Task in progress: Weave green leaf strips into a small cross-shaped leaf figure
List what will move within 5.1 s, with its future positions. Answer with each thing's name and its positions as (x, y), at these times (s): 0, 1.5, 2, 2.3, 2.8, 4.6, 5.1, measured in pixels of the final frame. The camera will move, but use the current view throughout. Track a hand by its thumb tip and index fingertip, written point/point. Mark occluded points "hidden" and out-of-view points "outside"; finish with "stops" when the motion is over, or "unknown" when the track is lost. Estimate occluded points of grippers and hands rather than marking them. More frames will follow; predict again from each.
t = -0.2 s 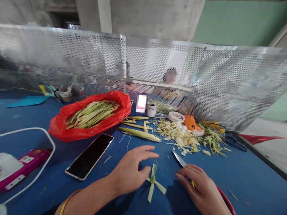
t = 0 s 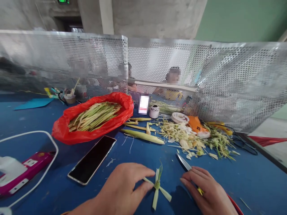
pale green leaf strip: hidden (181, 181) (196, 214) outside (190, 206) hidden (180, 142)
red and yellow scissors: (195, 181) (195, 181) (195, 181) (195, 181) (207, 187) (228, 172) (224, 189)
left hand: (151, 182)/(158, 174) (183, 174)/(180, 177) outside outside (204, 204)/(203, 208) unknown
right hand: (182, 178)/(182, 183) (186, 184)/(175, 165) (219, 208)/(205, 186) outside/(212, 203) (223, 208)/(209, 188) (209, 152)/(201, 160) (207, 180)/(206, 171)

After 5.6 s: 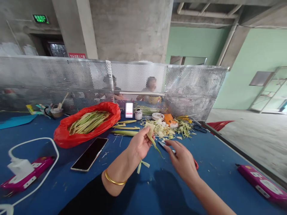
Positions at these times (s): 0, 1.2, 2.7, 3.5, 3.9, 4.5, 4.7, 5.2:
pale green leaf strip: (151, 135) (155, 156) (160, 156) (152, 125) (154, 125) (146, 124) (145, 141) (141, 145)
red and yellow scissors: (174, 152) (174, 152) (176, 154) (175, 141) (170, 135) (172, 148) (174, 151) (174, 151)
left hand: (150, 127)/(149, 128) (155, 157)/(154, 162) (163, 155)/(162, 163) (157, 124)/(154, 128) (161, 125)/(159, 128) (150, 119)/(150, 126) (147, 125)/(147, 131) (137, 138)/(138, 141)
right hand: (165, 146)/(163, 143) (160, 157)/(157, 159) (183, 162)/(177, 153) (170, 143)/(169, 139) (164, 135)/(164, 137) (174, 151)/(172, 148) (147, 147)/(149, 141) (145, 140)/(145, 143)

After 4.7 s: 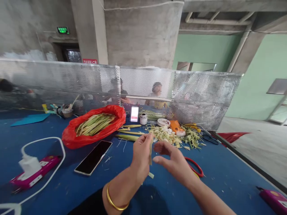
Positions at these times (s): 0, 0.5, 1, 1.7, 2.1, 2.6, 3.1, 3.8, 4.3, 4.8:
pale green leaf strip: (151, 149) (147, 152) (141, 162) (141, 160) (142, 153) (137, 159) (143, 159) (149, 156) (150, 159) (153, 165)
left hand: (153, 131)/(153, 138) (142, 145)/(143, 148) (142, 147)/(143, 150) (141, 146)/(139, 151) (140, 144)/(139, 149) (138, 144)/(137, 148) (142, 148)/(142, 152) (138, 142)/(150, 153) (151, 155)/(151, 162) (155, 164)/(154, 169)
right hand: (153, 156)/(154, 149) (150, 148)/(151, 151) (145, 160)/(146, 157) (147, 161)/(148, 153) (150, 166)/(144, 154) (145, 172)/(140, 161) (149, 164)/(143, 161) (156, 155)/(157, 161) (156, 160)/(153, 150) (156, 164)/(154, 167)

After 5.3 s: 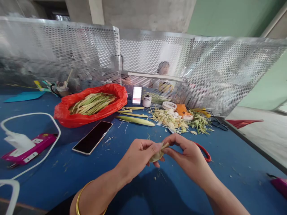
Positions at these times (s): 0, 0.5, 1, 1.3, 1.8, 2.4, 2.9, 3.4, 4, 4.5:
pale green leaf strip: (159, 153) (162, 151) (161, 142) (157, 114) (153, 117) (156, 116) (155, 117) (156, 118) (158, 116) (159, 114)
left hand: (164, 143)/(166, 156) (163, 149)/(164, 158) (159, 143)/(157, 149) (152, 107)/(149, 116) (155, 114)/(154, 118) (157, 112)/(154, 116) (159, 115)/(156, 119) (160, 116)/(157, 119) (161, 116)/(160, 120) (163, 118)/(162, 117)
right hand: (164, 147)/(165, 148) (164, 147)/(161, 144) (170, 137)/(170, 144) (164, 115)/(165, 120) (154, 116)/(155, 122) (163, 118)/(159, 113) (160, 120)/(156, 121) (160, 119)/(159, 123) (160, 118)/(163, 116) (162, 116)/(163, 114)

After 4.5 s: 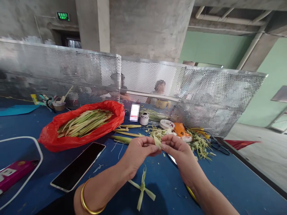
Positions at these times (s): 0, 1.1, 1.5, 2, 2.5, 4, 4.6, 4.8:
left hand: (162, 147)/(161, 145) (160, 146)/(157, 147) (160, 146)/(158, 145) (161, 147)/(161, 146) (160, 145)/(158, 144) (161, 144)/(159, 146) (158, 141)/(158, 147) (159, 142)/(158, 148)
right hand: (161, 144)/(162, 140) (161, 144)/(160, 149) (161, 143)/(160, 149) (160, 143)/(164, 141) (161, 143)/(164, 145) (162, 143)/(165, 144) (163, 145)/(160, 144) (163, 145)/(158, 146)

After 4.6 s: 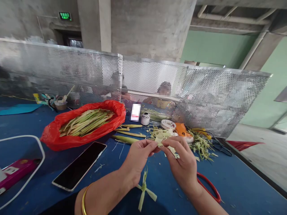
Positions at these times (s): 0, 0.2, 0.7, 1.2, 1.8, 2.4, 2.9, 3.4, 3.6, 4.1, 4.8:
pale green leaf strip: (159, 142) (159, 142) (160, 144) (164, 147) (163, 142) (161, 146) (166, 144) (167, 145) (160, 145) (155, 144) (158, 145)
left hand: (160, 141)/(160, 147) (160, 142)/(159, 148) (163, 144)/(159, 147) (161, 145)/(162, 145) (160, 144)/(159, 143) (159, 143)/(159, 144) (161, 143)/(160, 144) (161, 145)/(161, 147) (159, 141)/(159, 146) (160, 142)/(157, 149) (160, 144)/(155, 142)
right hand: (165, 146)/(162, 145) (165, 146)/(160, 147) (165, 150)/(157, 153) (165, 146)/(164, 152) (161, 144)/(162, 145) (164, 145)/(162, 149) (163, 145)/(163, 149) (162, 146)/(167, 141) (162, 145)/(167, 149) (160, 147)/(159, 150) (161, 145)/(162, 151)

